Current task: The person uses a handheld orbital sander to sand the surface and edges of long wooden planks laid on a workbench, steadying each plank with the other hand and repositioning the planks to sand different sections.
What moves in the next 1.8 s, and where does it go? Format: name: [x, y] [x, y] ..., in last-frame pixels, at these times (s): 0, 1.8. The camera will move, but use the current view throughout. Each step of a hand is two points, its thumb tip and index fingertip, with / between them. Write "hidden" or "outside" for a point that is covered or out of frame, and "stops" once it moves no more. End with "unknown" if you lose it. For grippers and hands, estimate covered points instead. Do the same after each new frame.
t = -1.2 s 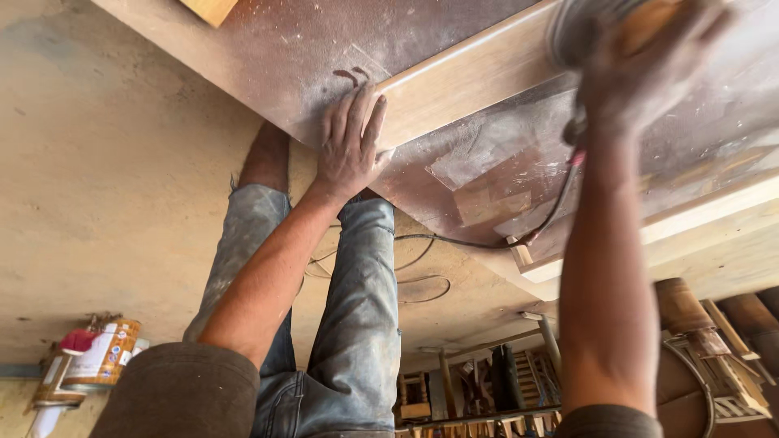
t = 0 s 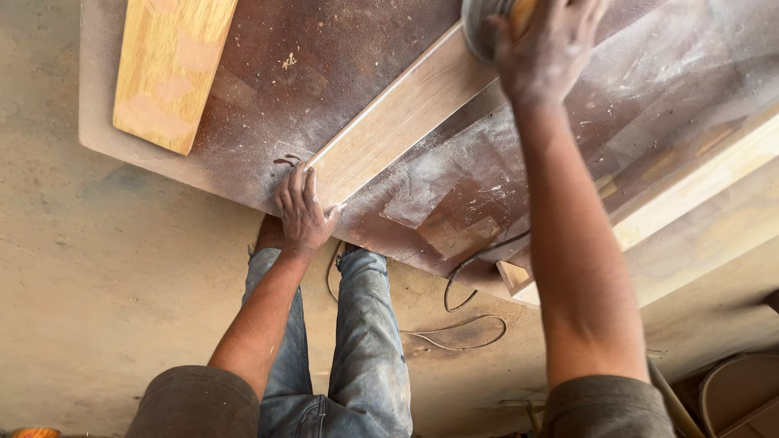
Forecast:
orange-topped orbital sander with air hose: [499, 22] [542, 54]
left hand: [339, 208]/[310, 169] [391, 144]/[355, 92]
right hand: [488, 30]/outside [550, 33]/[608, 6]

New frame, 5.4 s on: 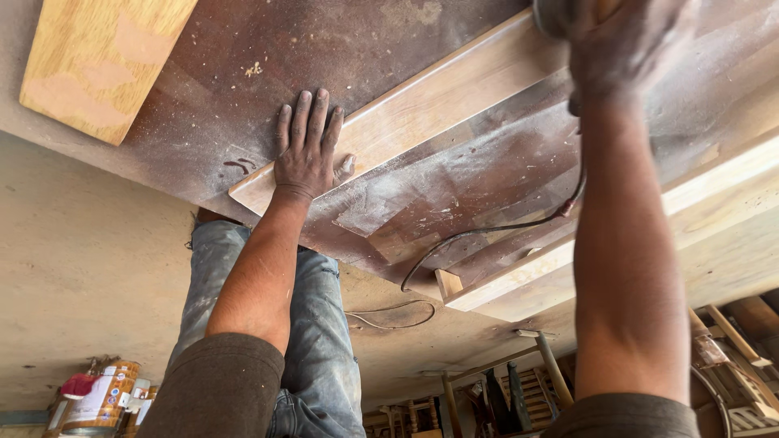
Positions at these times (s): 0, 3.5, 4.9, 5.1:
orange-topped orbital sander with air hose: [570, 15] outside [403, 185] [434, 119]
long pale tapered wooden plank: [456, 88] [472, 65] [353, 96] [351, 99]
left hand: [352, 155]/[337, 109] [335, 154]/[316, 112] [284, 144]/[249, 97] [306, 87]/[269, 40]
right hand: outside outside [387, 199]/[435, 173] [416, 124]/[476, 104]

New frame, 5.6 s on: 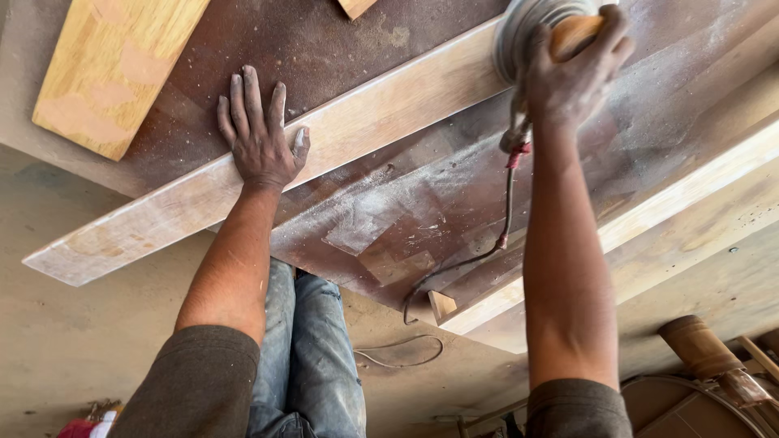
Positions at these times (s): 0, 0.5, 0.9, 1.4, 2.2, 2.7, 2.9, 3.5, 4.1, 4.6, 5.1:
orange-topped orbital sander with air hose: [554, 39] [599, 18] [521, 44] [431, 82] outside outside [524, 13] [536, 70] [439, 120] [546, 69] [620, 39]
long pale tapered wooden plank: [347, 128] [341, 134] [331, 137] [333, 137] [342, 137] [339, 139] [336, 140] [339, 140] [334, 138] [340, 138] [352, 133]
left hand: [305, 127]/[277, 82] [309, 131]/[284, 89] [305, 133]/[283, 87] [303, 127]/[285, 87] [310, 135]/[291, 90] [317, 134]/[296, 92] [317, 137]/[298, 92] [316, 137]/[298, 95] [307, 132]/[284, 89] [302, 137]/[281, 92] [308, 133]/[286, 91]
right hand: [545, 29]/[612, 1] [594, 5]/outside [507, 42]/[581, 6] [414, 85]/[458, 52] outside outside outside [521, 75]/[592, 43] [427, 123]/[486, 101] [560, 37]/[639, 23] [608, 29]/[677, 15]

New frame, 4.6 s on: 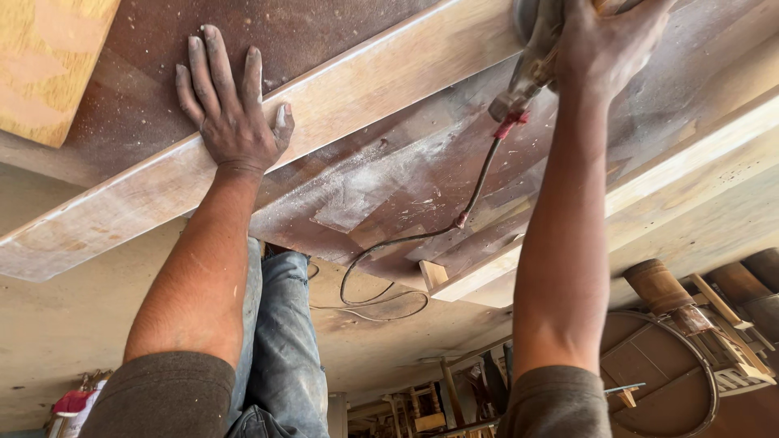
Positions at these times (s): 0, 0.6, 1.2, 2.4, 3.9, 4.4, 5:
orange-topped orbital sander with air hose: [554, 24] outside [583, 2] [508, 17] [548, 130] [402, 231] [384, 217]
long pale tapered wooden plank: [323, 107] [336, 101] [317, 109] [272, 129] [293, 106] [301, 107] [311, 108]
left hand: [278, 105]/[250, 52] [285, 101]/[255, 51] [288, 100]/[257, 52] [295, 94]/[264, 40] [218, 191]/[178, 138] [241, 190]/[227, 137] [267, 182]/[241, 128]
right hand: outside outside [565, 12]/outside [496, 1]/outside [511, 147]/[580, 125] [387, 242]/[429, 225] [373, 229]/[415, 209]

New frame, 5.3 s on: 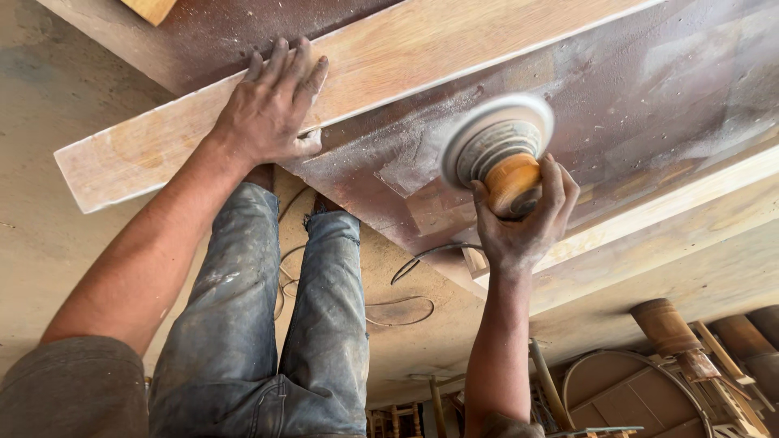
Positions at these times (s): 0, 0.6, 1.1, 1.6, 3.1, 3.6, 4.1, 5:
orange-topped orbital sander with air hose: [504, 162] [465, 128] [444, 100] [537, 30] hidden [540, 36] outside outside
long pale tapered wooden plank: [402, 51] [424, 35] [394, 52] [390, 57] [402, 49] [425, 45] [429, 38] [435, 35]
left hand: [316, 138]/[320, 63] [298, 129]/[301, 61] [299, 120]/[301, 65] [300, 115]/[300, 67] [285, 137]/[274, 62] [272, 141]/[270, 64] [268, 135]/[262, 61] [274, 133]/[263, 64]
right hand: [476, 180]/[551, 159] [448, 166]/[499, 109] [447, 123]/[466, 75] [524, 70]/outside unknown

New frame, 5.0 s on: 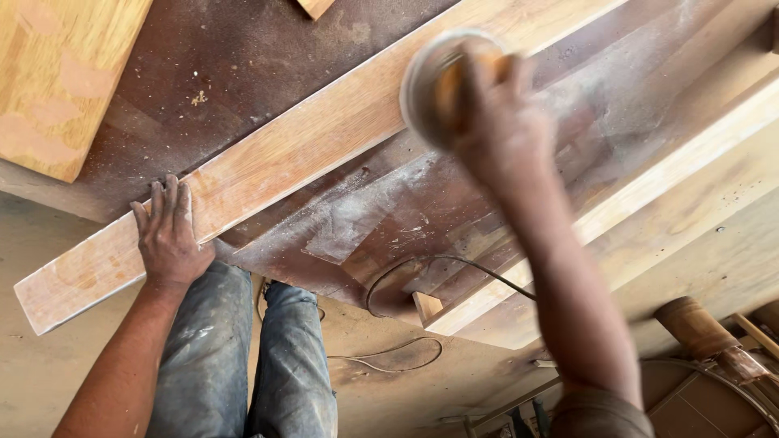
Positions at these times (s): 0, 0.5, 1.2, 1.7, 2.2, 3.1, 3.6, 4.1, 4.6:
orange-topped orbital sander with air hose: [460, 88] [624, 24] [283, 203] outside [275, 220] [496, 228] [379, 242] [347, 268] [297, 263]
long pale tapered wooden plank: [335, 124] [334, 115] [342, 112] [307, 138] [307, 136] [349, 114] [363, 117] [339, 127] [318, 125]
left hand: [206, 233]/[181, 183] [201, 230]/[179, 181] [202, 237]/[186, 174] [212, 232]/[194, 171] [225, 225]/[201, 169] [301, 177]/[291, 131] [154, 272]/[122, 240] [185, 271]/[130, 220] [142, 257]/[131, 230]
right hand: [463, 109]/[480, 44] [611, 48]/outside [283, 225]/[270, 212] outside [286, 228]/[276, 211] [475, 248]/[544, 233] [368, 265]/[417, 235] [336, 288]/[382, 262] [306, 284]/[307, 255]

